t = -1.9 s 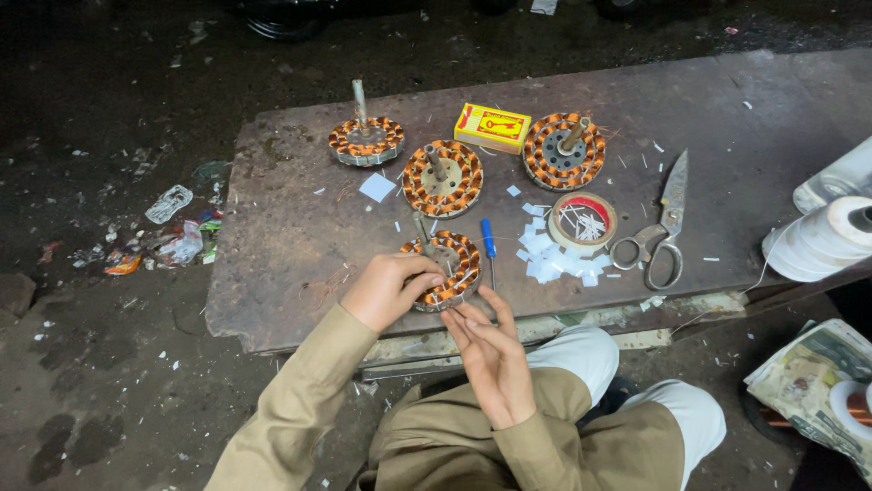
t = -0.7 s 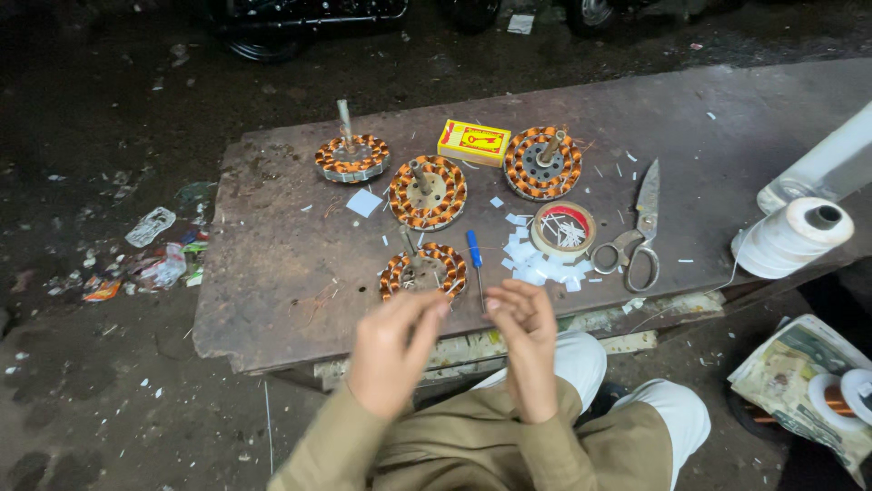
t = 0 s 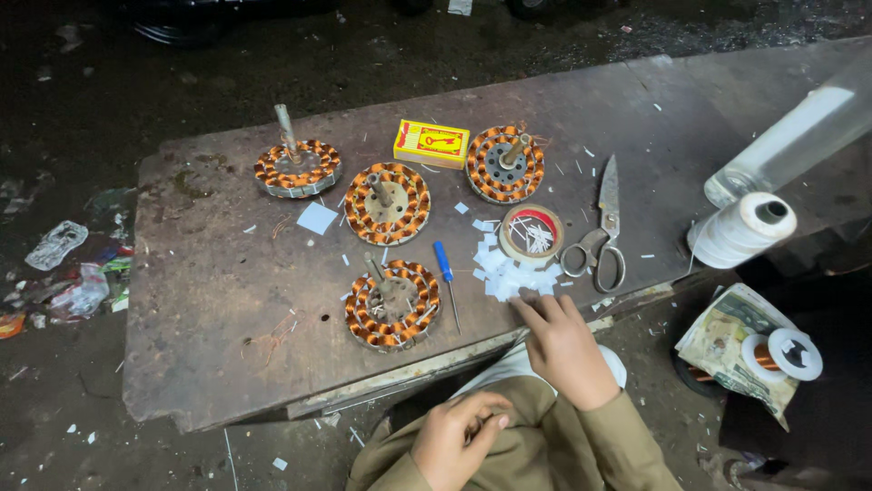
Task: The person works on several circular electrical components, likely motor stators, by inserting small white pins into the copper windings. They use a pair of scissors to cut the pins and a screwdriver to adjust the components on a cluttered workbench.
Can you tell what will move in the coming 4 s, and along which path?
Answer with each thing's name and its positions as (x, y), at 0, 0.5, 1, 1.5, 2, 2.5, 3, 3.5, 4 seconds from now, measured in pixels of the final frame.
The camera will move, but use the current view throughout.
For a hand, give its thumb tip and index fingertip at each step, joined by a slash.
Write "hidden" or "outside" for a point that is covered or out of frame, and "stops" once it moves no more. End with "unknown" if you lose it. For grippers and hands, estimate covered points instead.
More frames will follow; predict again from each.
small white insulation sleeve: hidden hidden (528, 388) (548, 418) hidden hidden hidden hidden hidden
left hand: (502, 419)/(504, 403) (526, 413)/(529, 400) (525, 395)/(528, 373) (545, 401)/(550, 391) (552, 408)/(560, 392) (557, 405)/(563, 390) (563, 401)/(566, 387) (548, 392)/(550, 380) (484, 391)/(482, 379)
right hand: (537, 336)/(513, 295) (525, 345)/(527, 323) (534, 403)/(536, 386) (564, 432)/(571, 419) (552, 421)/(562, 422) (562, 422)/(555, 422) (565, 417)/(560, 423) (538, 399)/(536, 396) (512, 425)/(501, 416)

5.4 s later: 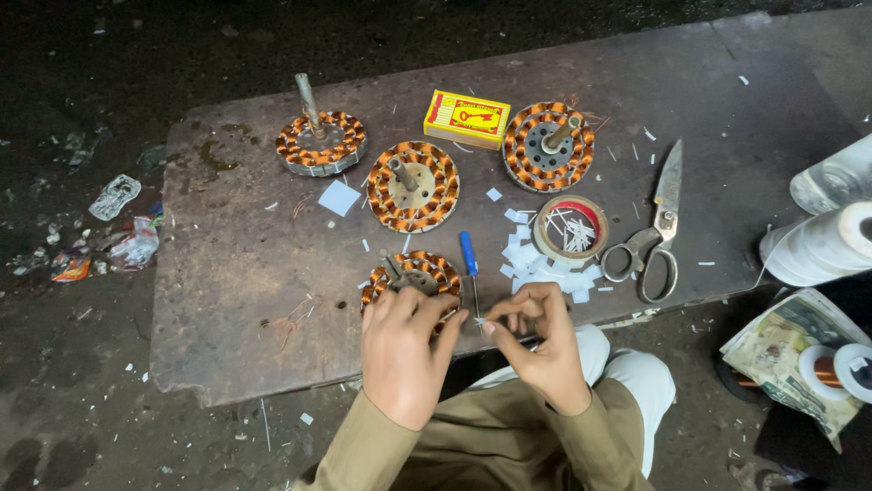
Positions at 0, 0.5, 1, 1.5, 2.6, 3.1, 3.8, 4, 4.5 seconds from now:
copper-wound stator with shaft: (411, 288) (411, 288) (411, 288) (411, 288) (411, 288) (411, 288) (411, 288) (435, 311) (444, 314)
small white insulation sleeve: (480, 321) hidden hidden hidden hidden hidden (482, 350) (492, 355) (487, 358)
left hand: (461, 314)/(451, 299) (427, 309)/(430, 308) (432, 303)/(435, 301) (445, 312)/(445, 309) (445, 307)/(447, 305) (455, 310)/(457, 307) (432, 341)/(430, 330) (426, 313)/(407, 278) (433, 323)/(419, 287)
right hand: (488, 327)/(518, 302) (448, 320)/(461, 290) (439, 333)/(450, 296) (448, 330)/(467, 310) (457, 337)/(470, 305) (469, 339)/(485, 322) (485, 356)/(504, 355) (491, 360)/(512, 363) (490, 367)/(504, 364)

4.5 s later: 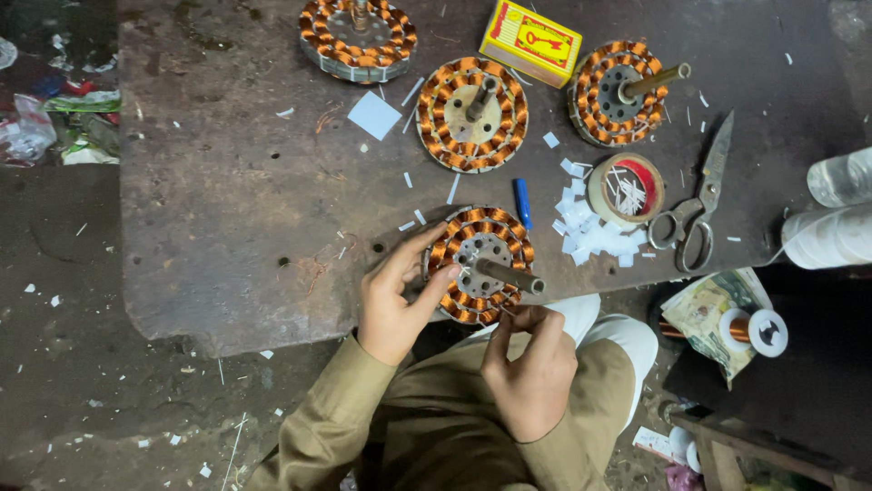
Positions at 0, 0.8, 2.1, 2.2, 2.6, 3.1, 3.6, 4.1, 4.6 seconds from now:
copper-wound stator with shaft: (480, 265) (482, 261) (483, 268) (482, 269) (478, 266) (474, 265) (484, 260) (471, 249) (472, 246)
left hand: (454, 271)/(441, 229) (451, 267)/(439, 224) (444, 282)/(433, 240) (443, 280)/(431, 236) (433, 274)/(422, 229) (424, 273)/(413, 231) (459, 290)/(449, 256) (447, 275)/(436, 247) (472, 269)/(442, 230)
right hand: (506, 320)/(527, 319) (502, 317)/(533, 326) (500, 326)/(516, 341) (504, 328)/(520, 332) (493, 326)/(512, 320) (493, 321)/(503, 312) (481, 305)/(493, 297) (471, 299)/(483, 293) (482, 276)/(478, 272)

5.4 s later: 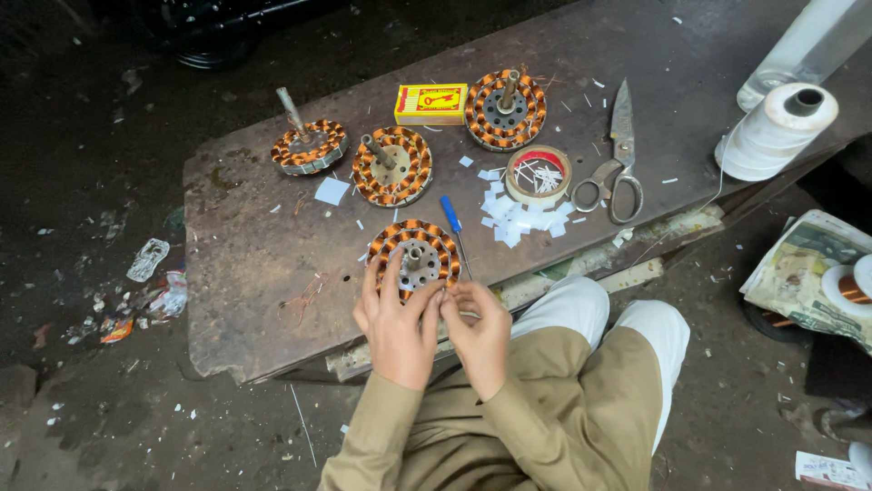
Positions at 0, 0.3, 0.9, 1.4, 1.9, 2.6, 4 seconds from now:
copper-wound stator with shaft: (414, 263) (415, 262) (417, 262) (418, 261) (418, 260) (405, 246) (404, 251)
left hand: (438, 302)/(439, 286) (437, 297)/(436, 287) (438, 296)/(439, 288) (441, 307)/(434, 286) (447, 316)/(436, 282) (410, 291)/(404, 267) (403, 283)/(399, 272)
right hand: (445, 299)/(450, 292) (442, 297)/(450, 290) (451, 291)/(463, 292) (450, 291)/(464, 281) (451, 292)/(466, 268) (436, 270)/(449, 238) (431, 277)/(449, 246)

